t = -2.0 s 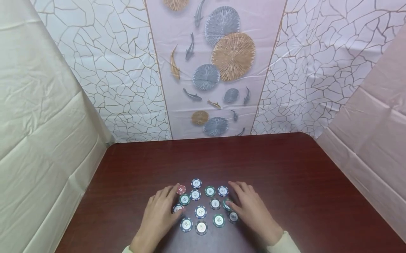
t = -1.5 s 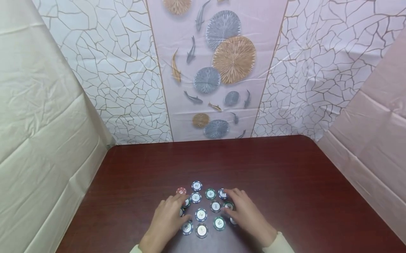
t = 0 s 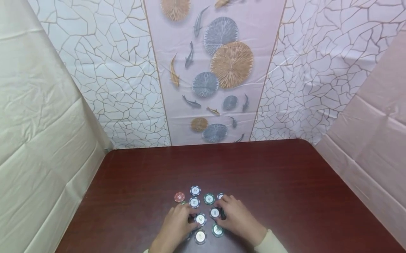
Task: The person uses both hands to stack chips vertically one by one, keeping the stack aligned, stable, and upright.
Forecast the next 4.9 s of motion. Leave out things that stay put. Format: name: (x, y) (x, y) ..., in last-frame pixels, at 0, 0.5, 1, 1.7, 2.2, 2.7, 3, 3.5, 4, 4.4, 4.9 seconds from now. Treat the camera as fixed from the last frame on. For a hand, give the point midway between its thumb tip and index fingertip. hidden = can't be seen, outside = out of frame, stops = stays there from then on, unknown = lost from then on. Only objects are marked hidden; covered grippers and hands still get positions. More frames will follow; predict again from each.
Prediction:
black poker chip: (215, 212) (211, 214) (204, 216) stops
right hand: (221, 212) (218, 214) (211, 215) (207, 215) (207, 215) (220, 211) (227, 212) (235, 209) (232, 211) stops

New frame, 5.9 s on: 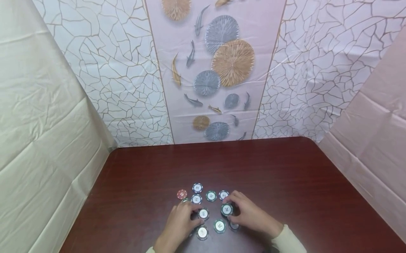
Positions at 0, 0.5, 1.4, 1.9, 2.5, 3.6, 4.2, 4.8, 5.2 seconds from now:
green poker chip: (227, 209) (216, 210) (205, 212) stops
right hand: (231, 211) (220, 210) (210, 212) (209, 212) (212, 208) (230, 195) stops

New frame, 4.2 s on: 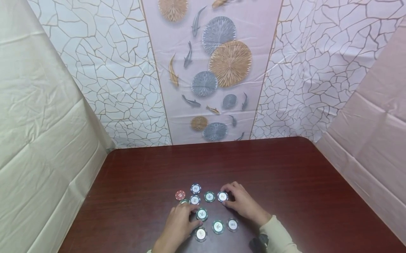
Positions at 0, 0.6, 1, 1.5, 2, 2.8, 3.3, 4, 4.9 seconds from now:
blue poker chip: (223, 196) (222, 196) (222, 197) (216, 202) (206, 211) (202, 213) stops
right hand: (228, 197) (225, 197) (226, 198) (221, 201) (211, 209) (209, 210) (209, 210) (231, 216) (236, 227)

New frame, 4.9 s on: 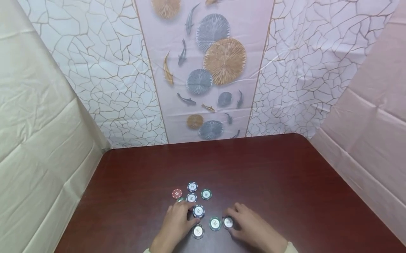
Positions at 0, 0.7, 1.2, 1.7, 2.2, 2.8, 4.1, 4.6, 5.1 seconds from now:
black poker chip: (228, 222) (226, 221) (225, 220) (212, 217) (201, 211) stops
right hand: (233, 224) (229, 221) (229, 220) (216, 216) (206, 209) (205, 209) (222, 217) (220, 223) (219, 224)

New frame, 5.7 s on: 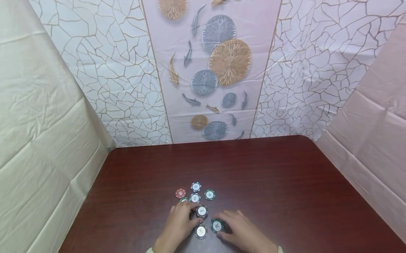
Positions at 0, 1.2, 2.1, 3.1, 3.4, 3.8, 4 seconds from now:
green poker chip: (217, 226) (204, 210) stops
right hand: (221, 225) (209, 210) (207, 208) (217, 192) (216, 193) stops

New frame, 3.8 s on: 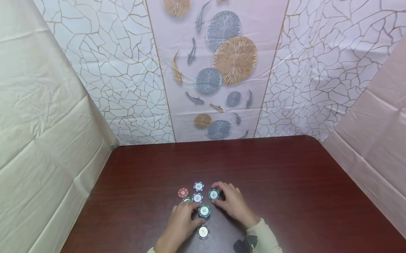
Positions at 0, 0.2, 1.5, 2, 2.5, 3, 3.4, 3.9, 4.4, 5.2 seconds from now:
green poker chip: (214, 194) (214, 196) (205, 209) stops
right hand: (218, 194) (218, 196) (211, 210) (210, 210) (209, 210) (214, 208) (215, 215) (208, 231) (208, 232) (213, 236)

